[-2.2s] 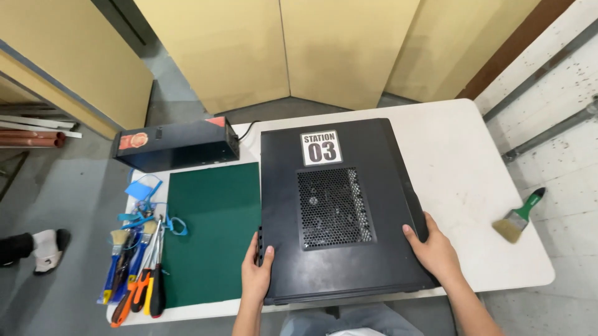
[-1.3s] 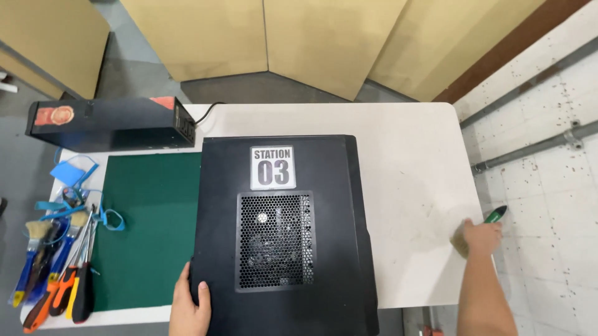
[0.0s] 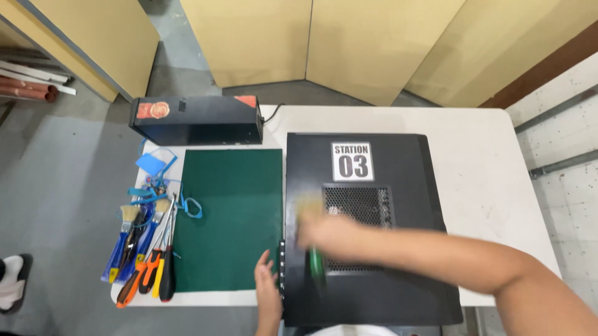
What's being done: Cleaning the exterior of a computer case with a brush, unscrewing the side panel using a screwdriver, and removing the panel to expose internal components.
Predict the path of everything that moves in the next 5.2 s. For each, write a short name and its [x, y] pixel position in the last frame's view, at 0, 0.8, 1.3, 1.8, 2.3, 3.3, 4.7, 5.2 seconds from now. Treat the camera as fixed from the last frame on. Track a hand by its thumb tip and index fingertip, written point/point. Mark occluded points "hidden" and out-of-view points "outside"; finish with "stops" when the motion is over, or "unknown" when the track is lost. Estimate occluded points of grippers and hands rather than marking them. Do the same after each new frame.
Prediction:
green-handled paintbrush: [314, 235] [353, 190] [376, 324] [461, 304] [444, 178] [356, 146] [334, 309] [304, 313]
left hand: [260, 267]/[267, 253] [252, 276]/[251, 262] [280, 267]/[276, 253] [301, 268]/[290, 249] [301, 268]/[290, 249] [249, 278]/[245, 266] [267, 265]/[275, 256] [259, 251]/[266, 243]
right hand: [312, 243]/[307, 250] [360, 197]/[349, 196] [377, 325]/[357, 330] [438, 308]/[433, 313] [439, 180]/[428, 182] [341, 152]/[342, 155] [317, 316]/[317, 309] [295, 317]/[290, 319]

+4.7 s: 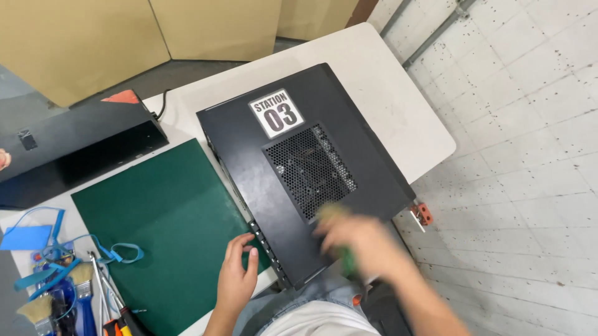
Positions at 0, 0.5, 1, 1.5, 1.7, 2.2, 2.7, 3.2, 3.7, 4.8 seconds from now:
black computer case labeled STATION 03: [308, 171] [308, 171] [308, 171] [308, 171] [308, 171] [308, 171] [354, 103] [350, 99] stops
green-handled paintbrush: [342, 241] [319, 262] [266, 259] [213, 277] [192, 278] [184, 277] stops
long screwdriver with orange and black handle: [107, 315] [107, 315] [107, 315] [107, 315] [107, 315] [107, 315] [107, 315] [107, 315] [112, 318] [248, 250]
left hand: [254, 249]/[254, 238] [238, 242]/[239, 232] [225, 246]/[235, 234] [215, 284]/[201, 269] [195, 296]/[181, 274] [213, 241]/[183, 234] [274, 141]/[258, 122] [303, 187]/[287, 176] [146, 308]/[132, 304] [275, 251]/[263, 249]
right hand: [329, 257]/[325, 252] [311, 271]/[308, 275] [261, 270]/[256, 277] [240, 288]/[204, 257] [264, 244]/[264, 201] [280, 241]/[270, 203] [388, 172]/[362, 157] [415, 149]/[379, 152] [350, 162]/[352, 138] [358, 186]/[350, 166]

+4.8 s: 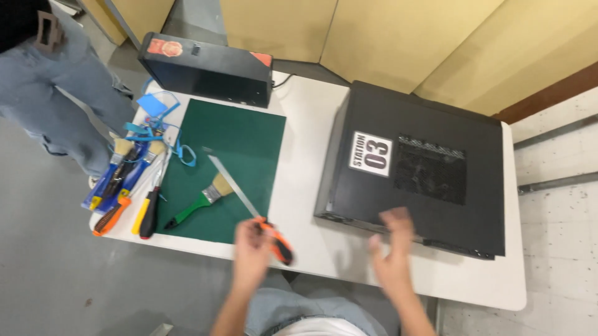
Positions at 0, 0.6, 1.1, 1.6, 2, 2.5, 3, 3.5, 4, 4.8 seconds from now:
long screwdriver with orange and black handle: [254, 215] [362, 288] [362, 292] [361, 292] [363, 287] [355, 285] [356, 286] [354, 290] [353, 290] [349, 288]
left hand: [270, 230]/[264, 222] [357, 235]/[349, 217] [360, 238]/[348, 216] [360, 236]/[353, 219] [359, 230]/[359, 222] [354, 217]/[356, 215] [354, 222]/[354, 218] [353, 223]/[352, 221] [356, 219]/[355, 220] [350, 225]/[351, 217]
right hand: [376, 237]/[383, 217] [373, 334]/[356, 307] outside/[356, 313] outside/[354, 312] [359, 318]/[362, 312] [340, 318]/[358, 315] [331, 322]/[372, 311] [335, 327]/[365, 323] [348, 330]/[363, 320] [328, 326]/[349, 321]

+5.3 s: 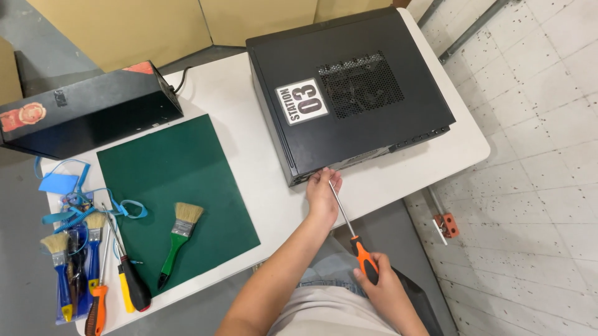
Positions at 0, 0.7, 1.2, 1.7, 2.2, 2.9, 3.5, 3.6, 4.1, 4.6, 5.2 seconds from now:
green-handled paintbrush: [178, 238] [178, 238] [178, 238] [178, 238] [178, 238] [178, 238] [178, 238] [178, 238] [152, 249] stops
long screwdriver with orange and black handle: [352, 232] [369, 245] [395, 241] [434, 147] [285, 165] [160, 139] [152, 130] stops
left hand: [326, 169]/[326, 171] [325, 176]/[332, 172] [323, 171]/[329, 174] [332, 176]/[325, 184] [207, 202]/[211, 196] [94, 194]/[98, 191] [197, 192]/[184, 178] [213, 217]/[184, 192] [157, 265]/[149, 272] [326, 179]/[317, 138] [315, 173]/[316, 144]
right hand: [357, 270]/[365, 261] [375, 287]/[383, 277] [386, 280]/[392, 276] [420, 176]/[417, 167] [304, 192]/[295, 169] [185, 139]/[175, 132] [193, 161]/[184, 150] [228, 163]/[220, 158] [359, 160]/[351, 126] [357, 160]/[349, 132] [393, 155]/[387, 112]

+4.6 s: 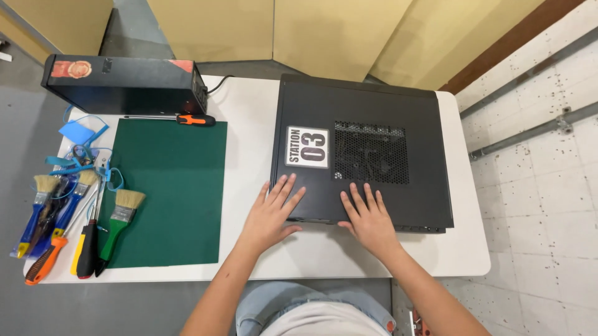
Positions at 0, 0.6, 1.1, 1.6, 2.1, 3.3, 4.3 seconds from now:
long screwdriver with orange and black handle: [171, 119] [171, 119] [171, 119] [171, 119] [171, 119] [171, 119] [313, 215]
left hand: [300, 230]/[305, 188] [295, 219]/[305, 192] [299, 219]/[311, 187] [300, 219]/[312, 189] [302, 219]/[313, 192] [189, 179]/[179, 163] [342, 273]/[341, 253]
right hand: [338, 224]/[340, 194] [378, 233]/[387, 189] [412, 243]/[411, 195] [414, 233]/[414, 197] [416, 238]/[423, 194] [373, 225]/[386, 194] [355, 272]/[350, 230]

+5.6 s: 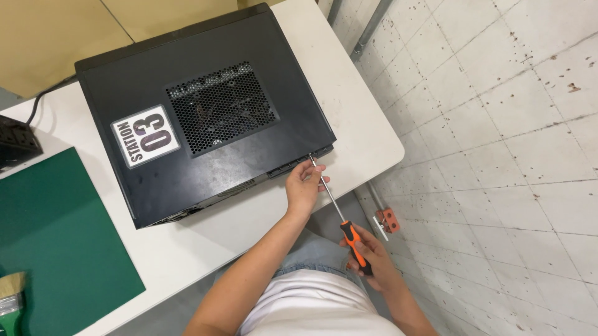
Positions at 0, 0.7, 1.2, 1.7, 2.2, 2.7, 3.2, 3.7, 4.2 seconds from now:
right hand: [355, 240]/[345, 224] [365, 238]/[367, 216] [382, 234]/[363, 234] [385, 238]/[350, 242] [365, 248]/[352, 245] [366, 243]/[351, 244] [359, 249]/[355, 236] [346, 256]/[366, 229] [357, 257]/[377, 224]

